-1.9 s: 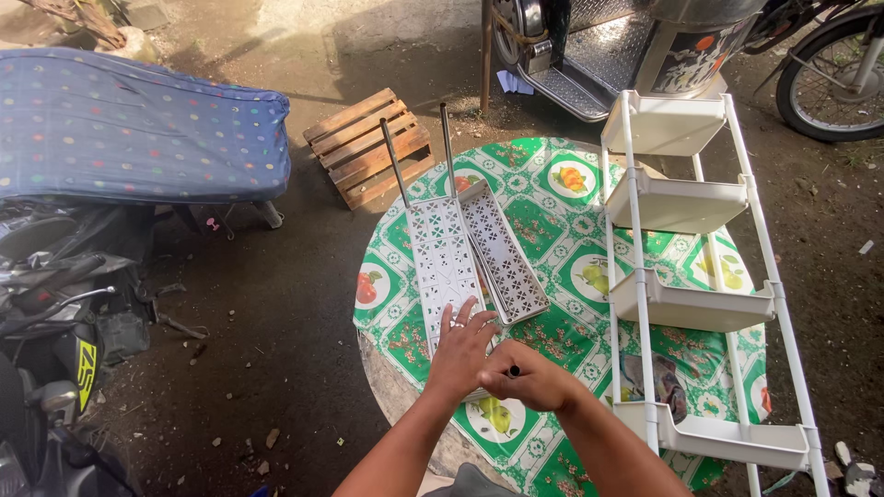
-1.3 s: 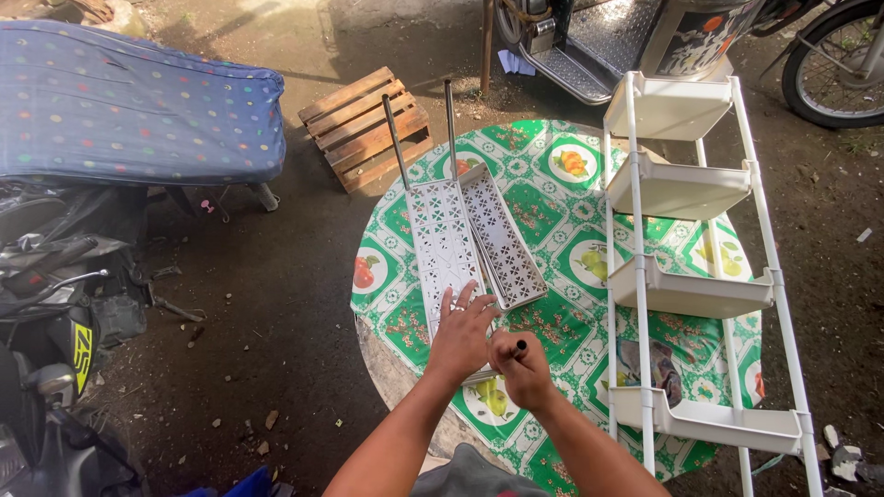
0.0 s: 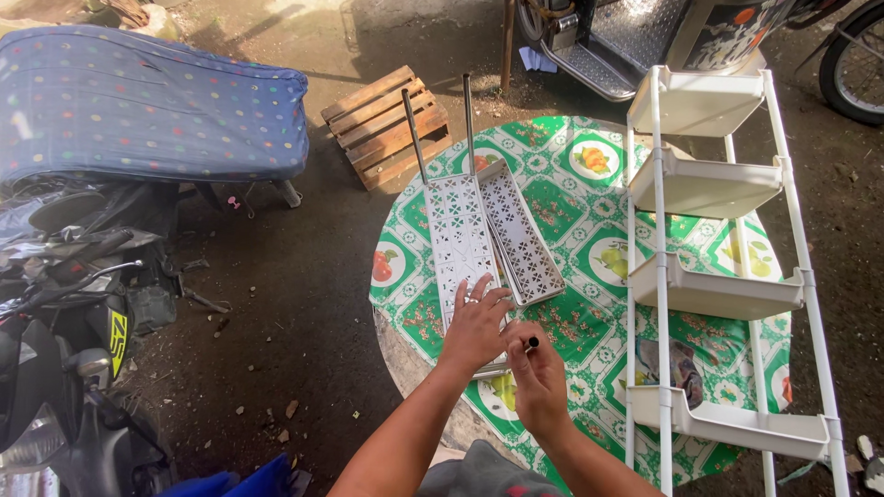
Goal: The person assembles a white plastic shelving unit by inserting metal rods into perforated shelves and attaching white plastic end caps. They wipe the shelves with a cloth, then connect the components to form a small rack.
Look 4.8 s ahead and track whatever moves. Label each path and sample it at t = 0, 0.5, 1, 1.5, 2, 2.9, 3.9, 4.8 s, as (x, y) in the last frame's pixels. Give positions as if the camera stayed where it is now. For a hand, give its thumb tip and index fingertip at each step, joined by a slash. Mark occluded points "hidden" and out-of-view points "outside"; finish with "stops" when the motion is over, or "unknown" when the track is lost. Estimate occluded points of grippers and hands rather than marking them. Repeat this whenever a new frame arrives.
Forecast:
white perforated shelf unit with metal legs: (463, 248) (464, 250) (465, 247) (465, 249) (516, 300) (502, 307) stops
metal rod: (526, 347) (530, 338) (525, 349) (534, 342) (679, 300) (654, 308) (652, 301) (656, 269)
left hand: (512, 324)/(510, 309) (510, 328)/(511, 308) (512, 328)/(516, 308) (511, 318)/(508, 305) (412, 211)/(383, 197) (395, 236)/(387, 259) (394, 229)/(393, 253) (396, 295)/(378, 296)
right hand: (517, 345)/(512, 357) (505, 345)/(526, 354) (493, 350)/(518, 364) (511, 349)/(508, 358) (645, 298)/(643, 321) (623, 304)/(620, 325) (612, 292)/(609, 320) (620, 264)/(613, 288)

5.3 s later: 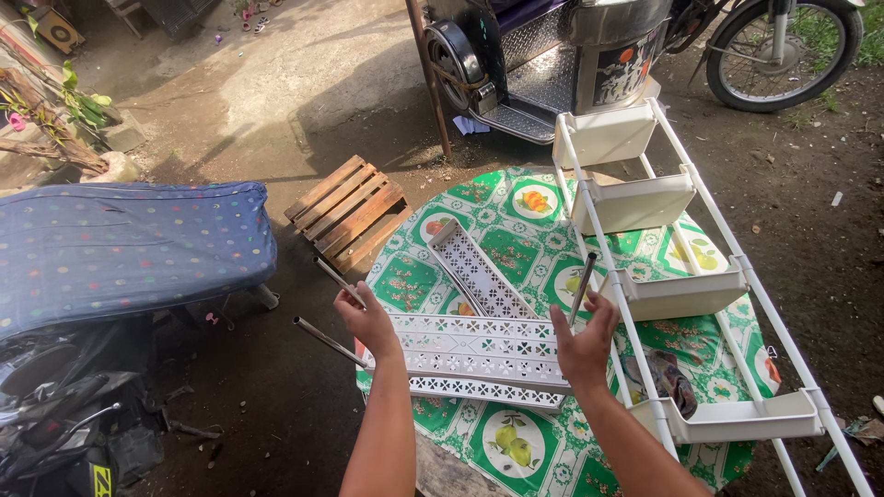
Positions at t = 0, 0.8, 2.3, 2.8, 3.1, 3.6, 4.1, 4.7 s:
white perforated shelf unit with metal legs: (470, 353) (469, 356) (431, 348) (430, 350) (432, 352) (427, 358) stops
metal rod: (580, 290) (584, 304) (534, 340) stops
metal rod: hidden hidden (461, 284) (453, 279) (458, 281) (581, 310) (476, 406) (435, 457)
left hand: (362, 283)/(352, 287) (363, 290)/(367, 307) (452, 335)/(434, 315) (448, 334)/(432, 315) (450, 335)/(434, 316) (451, 342)/(437, 325) stops
right hand: (553, 313)/(589, 297) (530, 351)/(584, 333) (497, 333)/(504, 323) (485, 341)/(495, 331) (496, 321)/(499, 326) (611, 338)/(601, 338) (532, 384)/(533, 409) (490, 424)/(504, 431)

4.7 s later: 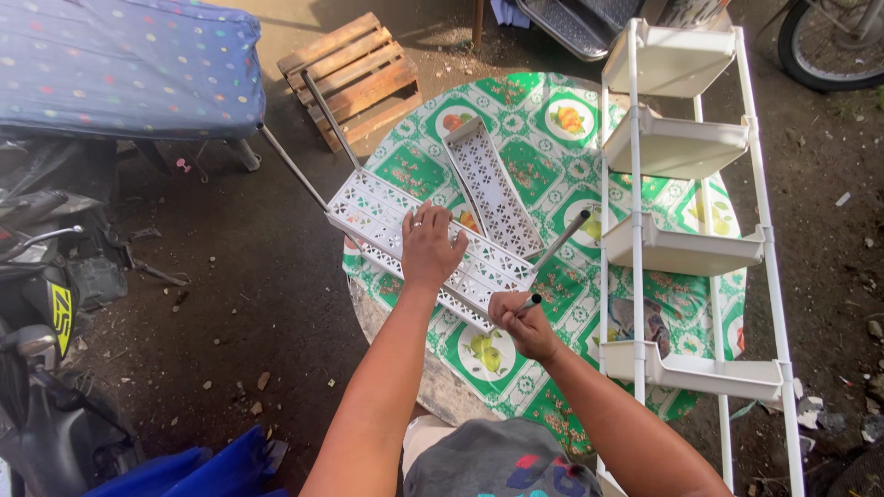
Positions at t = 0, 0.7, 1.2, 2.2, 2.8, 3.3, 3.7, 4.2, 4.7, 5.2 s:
white perforated shelf unit with metal legs: (430, 248) (433, 248) (437, 250) (419, 247) (421, 251) (424, 247) (423, 250) (426, 280) stops
metal rod: (519, 311) (542, 303) (554, 299) (470, 301) (451, 320) (462, 314) (459, 308) (532, 288) (525, 279) (522, 284)
left hand: (461, 233)/(449, 217) (460, 235)/(449, 221) (463, 232)/(452, 218) (459, 241)/(448, 220) (464, 243)/(455, 226) (465, 240)/(456, 222) (464, 240)/(455, 220) (464, 255)/(452, 233) (465, 257)/(452, 245) (466, 258)/(455, 248)
right hand: (502, 315)/(507, 325) (494, 315)/(513, 330) (500, 301)/(503, 322) (501, 304)/(510, 330) (513, 301)/(505, 315) (519, 295)/(511, 307) (495, 310)/(515, 328) (558, 267)/(553, 283) (574, 271)/(569, 295) (579, 267)/(566, 284)

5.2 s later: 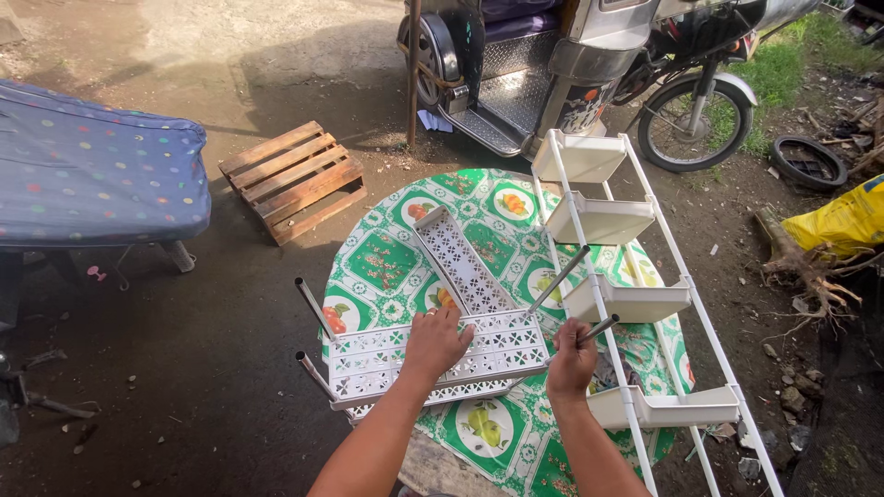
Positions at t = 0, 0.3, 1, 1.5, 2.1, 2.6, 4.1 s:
white perforated shelf unit with metal legs: (438, 356) (438, 353) (444, 363) (442, 357) (463, 346) (461, 353) (459, 360)
metal rod: (586, 337) (587, 335) (589, 346) (586, 343) (609, 377) (608, 389) (599, 387)
left hand: (471, 328)/(456, 320) (472, 327)/(457, 316) (459, 362)/(457, 352) (323, 384)/(337, 387) (344, 343)/(353, 368) (342, 357)/(343, 382) (341, 356)/(348, 372)
right hand: (575, 324)/(564, 340) (578, 328)/(570, 349) (571, 327)/(560, 345) (572, 333)/(559, 351) (596, 360)/(584, 383) (588, 372)/(583, 396) (581, 371)/(571, 394)

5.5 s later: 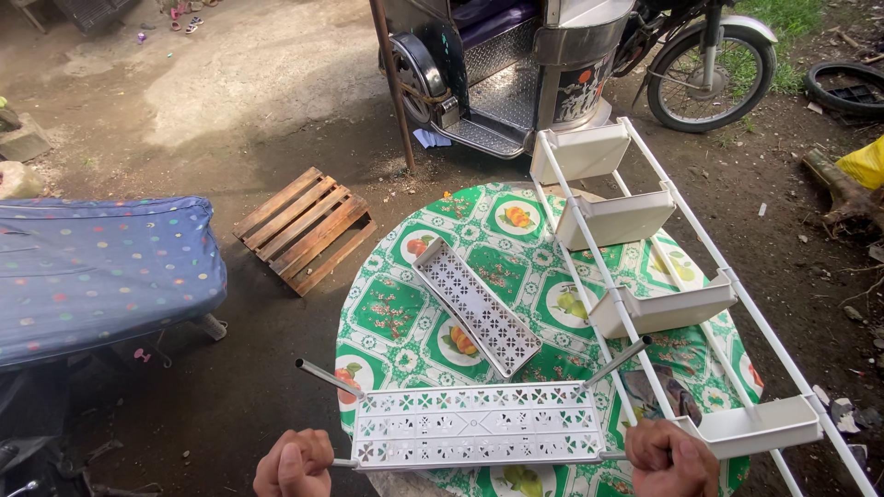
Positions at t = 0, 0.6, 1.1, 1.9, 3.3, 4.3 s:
metal rod: (638, 456) (636, 454) (633, 454) (638, 441) (650, 430) (648, 435)
left hand: (284, 440)/(302, 468) (285, 440)/(303, 466) (281, 439)/(299, 468) (351, 449)/(358, 447) (355, 434)/(362, 458) (349, 440)/(364, 459)
right hand: (689, 438)/(662, 464) (689, 437)/(664, 463) (683, 432)/(659, 459) (619, 438)/(608, 448) (618, 421)/(617, 448) (613, 421)/(617, 449)

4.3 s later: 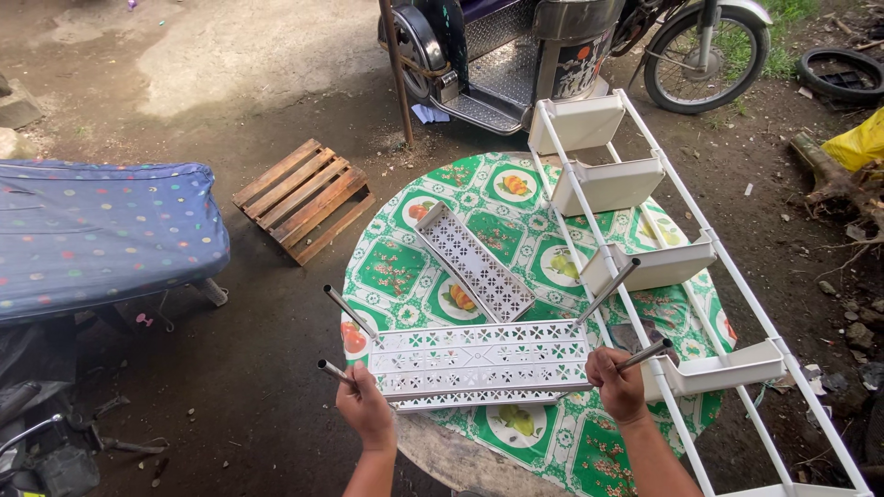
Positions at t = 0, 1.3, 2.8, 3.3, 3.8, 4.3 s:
metal rod: (631, 362) (636, 354) (639, 377) (643, 374) (643, 375) (628, 377)
left hand: (360, 365)/(374, 382) (367, 363)/(376, 373) (373, 303)/(365, 328) (381, 301)/(376, 326) (350, 307)/(370, 319) (324, 383)/(354, 370)
right hand: (601, 351)/(603, 377) (606, 340)/(604, 362) (619, 364)/(609, 388) (620, 355)/(606, 381) (611, 370)/(610, 379) (588, 306)/(584, 318)

